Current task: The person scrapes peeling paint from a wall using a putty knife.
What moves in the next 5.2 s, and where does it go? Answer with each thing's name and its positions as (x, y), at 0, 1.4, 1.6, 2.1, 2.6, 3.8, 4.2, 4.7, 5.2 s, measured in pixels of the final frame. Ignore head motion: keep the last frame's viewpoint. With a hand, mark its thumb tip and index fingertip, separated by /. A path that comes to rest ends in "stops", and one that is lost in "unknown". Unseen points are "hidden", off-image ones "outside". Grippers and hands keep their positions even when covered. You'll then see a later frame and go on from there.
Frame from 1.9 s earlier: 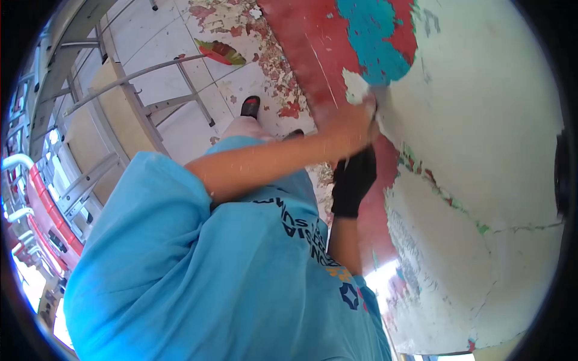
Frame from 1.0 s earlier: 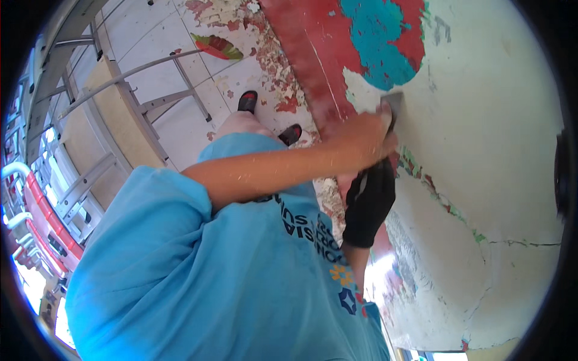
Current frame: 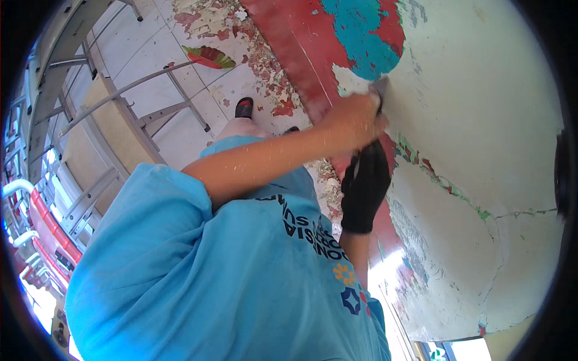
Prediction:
metal putty knife with wooden handle: (373, 106) (372, 109) (368, 102) (361, 82) (366, 113) (360, 126) (360, 120) (360, 122) (343, 149)
reddish-brown piece of sandpaper: hidden hidden hidden hidden hidden (342, 137) (339, 134) (338, 136) (318, 143)
left hand: (380, 117)/(368, 111) (375, 132)/(367, 112) (374, 123)/(364, 107) (370, 99)/(358, 91) (367, 132)/(360, 105) (358, 98)/(359, 118) (358, 98)/(361, 115) (357, 96)/(356, 116) (342, 118)/(342, 128)
right hand: (362, 151)/(370, 136) (362, 151)/(364, 139) (356, 150)/(361, 135) (355, 138)/(362, 121) (345, 155)/(341, 149) (344, 148)/(345, 147) (342, 152)/(344, 144) (342, 152)/(346, 143) (338, 169)/(331, 169)

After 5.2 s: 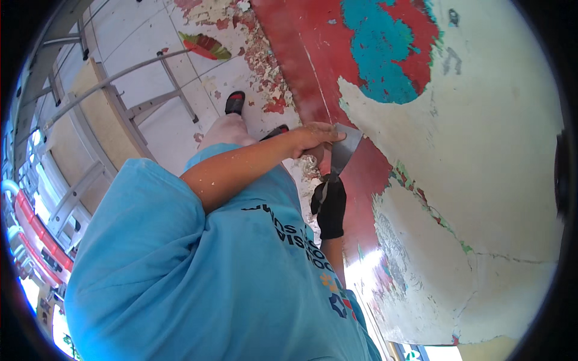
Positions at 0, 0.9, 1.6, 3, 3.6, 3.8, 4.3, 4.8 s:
metal putty knife with wooden handle: (339, 162) (318, 162) (367, 159) (393, 139) (392, 162) (389, 159) (397, 156) (400, 156)
reddish-brown piece of sandpaper: (314, 154) (255, 119) (334, 156) (365, 177) (366, 168) (365, 163) (370, 162) (373, 162)
left hand: (342, 133)/(339, 142) (297, 113)/(296, 115) (368, 121)/(369, 135) (397, 152)/(378, 141) (395, 128)/(392, 153) (396, 124)/(399, 147) (399, 126)/(403, 148) (405, 122)/(410, 146)
right hand: (332, 182)/(324, 181) (324, 188)/(307, 186) (357, 199)/(365, 169) (366, 188)/(382, 167) (377, 191)/(395, 167) (375, 193)/(387, 171) (380, 192)/(385, 181) (382, 193)/(391, 179)

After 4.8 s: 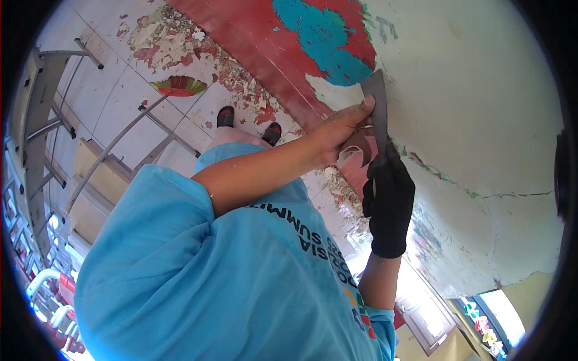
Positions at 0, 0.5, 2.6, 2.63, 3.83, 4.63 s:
metal putty knife with wooden handle: (380, 131) (390, 136) (386, 143) (385, 142) (374, 141) (371, 141)
reddish-brown piece of sandpaper: (359, 144) (369, 150) (361, 154) (358, 151) (350, 153) (349, 156)
left hand: (373, 97)/(389, 116) (378, 99)/(395, 116) (377, 103)/(390, 122) (372, 97)/(386, 116) (369, 104)/(377, 126) (362, 109)/(373, 128)
right hand: (374, 171)/(379, 155) (385, 185)/(394, 161) (381, 180)/(390, 159) (378, 176)/(386, 155) (369, 175)/(375, 153) (363, 173)/(369, 156)

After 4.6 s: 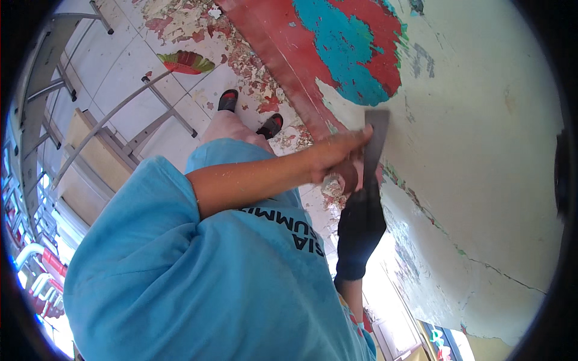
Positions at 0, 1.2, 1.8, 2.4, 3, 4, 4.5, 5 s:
metal putty knife with wooden handle: (371, 162) (367, 149) (361, 161) (337, 176) (375, 175) (397, 176) (407, 157) (404, 166)
reddish-brown piece of sandpaper: (345, 173) (342, 163) (339, 158) (301, 135) (340, 177) (312, 175) (329, 175) (346, 175)
left hand: (368, 126)/(376, 147) (366, 119)/(374, 139) (361, 118)/(366, 132) (354, 127)/(348, 128) (381, 126)/(390, 150) (402, 153)/(363, 151) (420, 175)/(383, 168) (403, 133)/(398, 162)
right hand: (356, 195)/(366, 177) (353, 191)/(355, 178) (355, 188)/(353, 177) (341, 206)/(333, 193) (355, 222)/(374, 185) (411, 219)/(382, 190) (418, 219)/(395, 211) (420, 219)/(402, 198)

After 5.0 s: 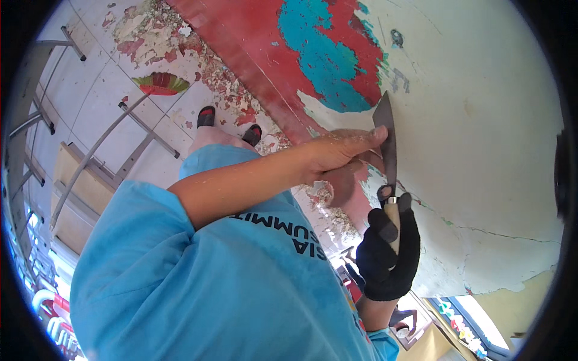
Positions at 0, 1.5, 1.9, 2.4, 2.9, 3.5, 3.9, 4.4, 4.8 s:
metal putty knife with wooden handle: (390, 167) (407, 178) (406, 179) (338, 164) (300, 179) (302, 193) (290, 207) (293, 195) (271, 169)
reddish-brown piece of sandpaper: (341, 180) (364, 195) (354, 198) (265, 144) (243, 153) (249, 170) (240, 190) (231, 194) (203, 156)
left hand: (387, 141)/(384, 163) (383, 135)/(395, 148) (385, 141)/(389, 152) (306, 101)/(312, 122) (289, 137)/(283, 136) (289, 158)/(282, 155) (280, 174)/(273, 171) (265, 180)/(263, 177) (237, 124)/(238, 123)
right hand: (409, 208)/(392, 193) (422, 201)/(403, 189) (416, 210)/(401, 201) (350, 190)/(336, 184) (306, 212)/(308, 198) (305, 221)/(318, 195) (298, 226)/(302, 204) (301, 214)/(304, 196) (279, 204)/(276, 173)

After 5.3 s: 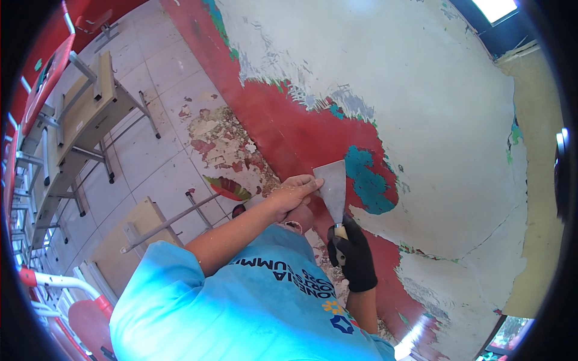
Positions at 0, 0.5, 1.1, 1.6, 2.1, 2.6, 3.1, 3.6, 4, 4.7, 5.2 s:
metal putty knife with wooden handle: (336, 208) (382, 196) (416, 189) (394, 101) (370, 108) (365, 109) (387, 97) (376, 101) (394, 97) (380, 106) (378, 119)
reddish-brown piece of sandpaper: (301, 217) (348, 211) (360, 219) (338, 132) (341, 133) hidden hidden hidden hidden hidden hidden
left hand: (320, 181)/(323, 188) (360, 166)/(366, 172) (399, 185)/(395, 181) (376, 122)/(377, 111) (373, 116)/(373, 102) (377, 115)/(371, 102) (377, 118)/(378, 101) (382, 120)/(380, 101) (389, 118)/(389, 100) (387, 126)/(387, 110) (385, 129)/(384, 115)
right hand: (337, 239)/(339, 215) (398, 234)/(388, 203) (435, 222)/(429, 196) (400, 97)/(402, 88) (328, 36)/(338, 44) (323, 38)/(330, 47) (369, 53)/(369, 40) (364, 54)/(362, 45) (385, 62)/(383, 53) (376, 64)/(372, 58) (379, 72)/(382, 61)

